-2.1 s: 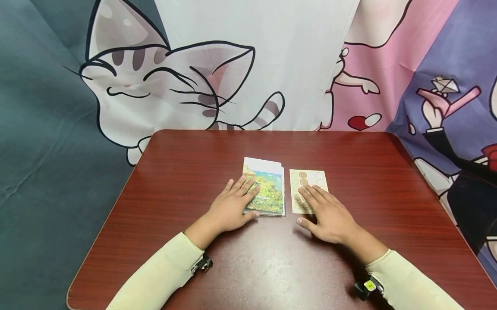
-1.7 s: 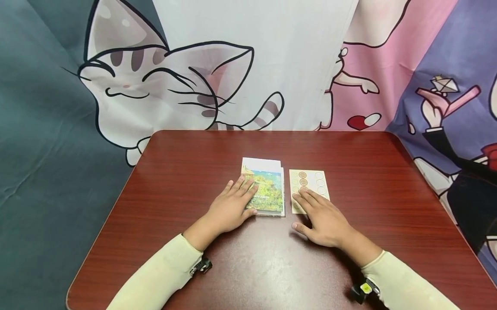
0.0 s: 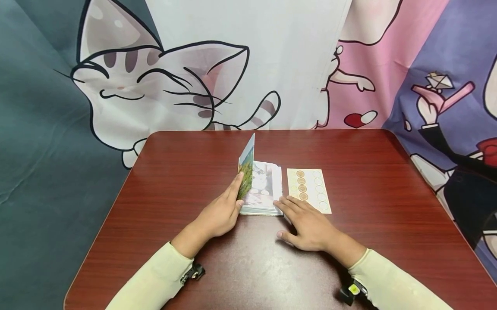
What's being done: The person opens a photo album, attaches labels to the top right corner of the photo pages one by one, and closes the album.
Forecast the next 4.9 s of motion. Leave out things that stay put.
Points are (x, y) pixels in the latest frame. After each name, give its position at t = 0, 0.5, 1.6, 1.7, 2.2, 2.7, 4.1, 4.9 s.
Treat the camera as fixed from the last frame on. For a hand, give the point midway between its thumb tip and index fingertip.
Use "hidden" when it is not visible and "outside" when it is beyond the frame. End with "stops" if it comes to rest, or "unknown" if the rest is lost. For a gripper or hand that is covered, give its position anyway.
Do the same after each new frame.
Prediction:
photo album: (257, 185) (256, 185) (243, 184) (242, 184) (241, 186) (241, 186) (235, 187) (235, 187)
left hand: (242, 187) (237, 188) (195, 184) (194, 186) (199, 197) (201, 200) (259, 202) (285, 212)
right hand: (276, 218) (273, 221) (271, 221) (271, 220) (271, 221) (270, 221) (301, 203) (309, 201)

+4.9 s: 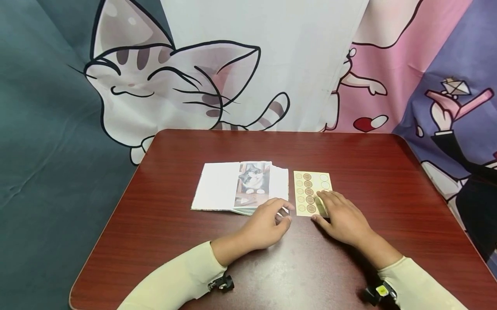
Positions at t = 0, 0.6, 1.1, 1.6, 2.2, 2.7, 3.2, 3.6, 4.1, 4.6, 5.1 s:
left hand: (292, 215) (297, 213) (300, 212) (302, 211) (303, 205) (305, 209) stops
right hand: (316, 205) (317, 204) (318, 203) (318, 203) (320, 202) (317, 204) (314, 209) (314, 209) (315, 211) (320, 214) (320, 216)

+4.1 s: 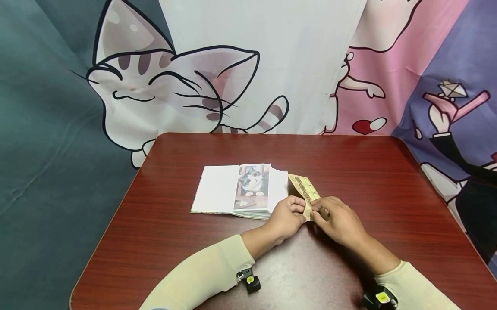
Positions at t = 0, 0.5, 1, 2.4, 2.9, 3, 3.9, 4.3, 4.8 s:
left hand: (307, 215) (308, 215) (308, 213) (305, 211) (304, 210) (304, 210) (302, 209) (285, 201) (268, 215)
right hand: (314, 213) (319, 216) (319, 218) (322, 215) (322, 214) (322, 214) (323, 210) (322, 205) (320, 203)

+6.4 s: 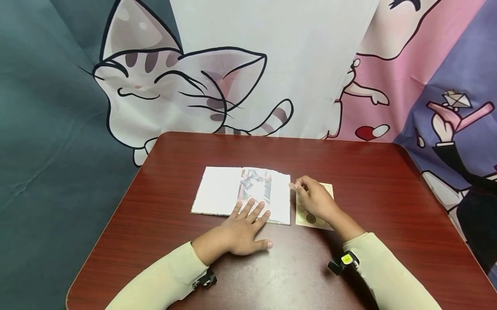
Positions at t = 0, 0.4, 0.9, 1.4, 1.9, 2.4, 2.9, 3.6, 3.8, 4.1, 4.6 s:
round gold sticker: (292, 186) (288, 184) (284, 181) (279, 177) (277, 175) (272, 174) (268, 174) stops
right hand: (296, 188) (290, 185) (286, 182) (283, 178) (281, 176) (276, 173) (272, 173) (272, 174) (271, 174) (270, 173) (274, 179)

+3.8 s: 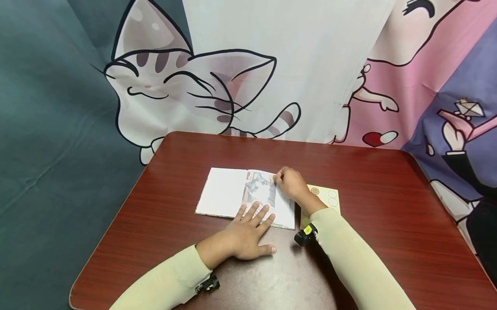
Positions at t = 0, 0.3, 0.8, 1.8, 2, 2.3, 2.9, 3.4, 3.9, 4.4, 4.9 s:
round gold sticker: (274, 178) (274, 178) (273, 179) (273, 179) (273, 179) (273, 179) (267, 164) hidden hidden hidden hidden
right hand: (277, 177) (275, 176) (280, 182) (281, 213) (281, 215) (281, 216) (282, 216) (282, 217) (283, 217) (288, 221) (294, 220)

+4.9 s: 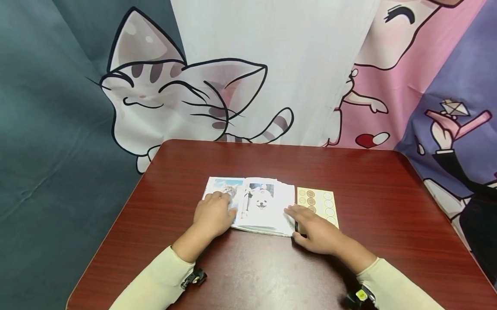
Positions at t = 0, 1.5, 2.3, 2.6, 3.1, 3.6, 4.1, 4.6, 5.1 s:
left hand: (232, 204) (301, 232) (306, 225) (307, 221) (310, 223) (312, 226) stops
right hand: (289, 222) (317, 223) (318, 222) (320, 220) (319, 219) (316, 220) (316, 220) (317, 221) (319, 224)

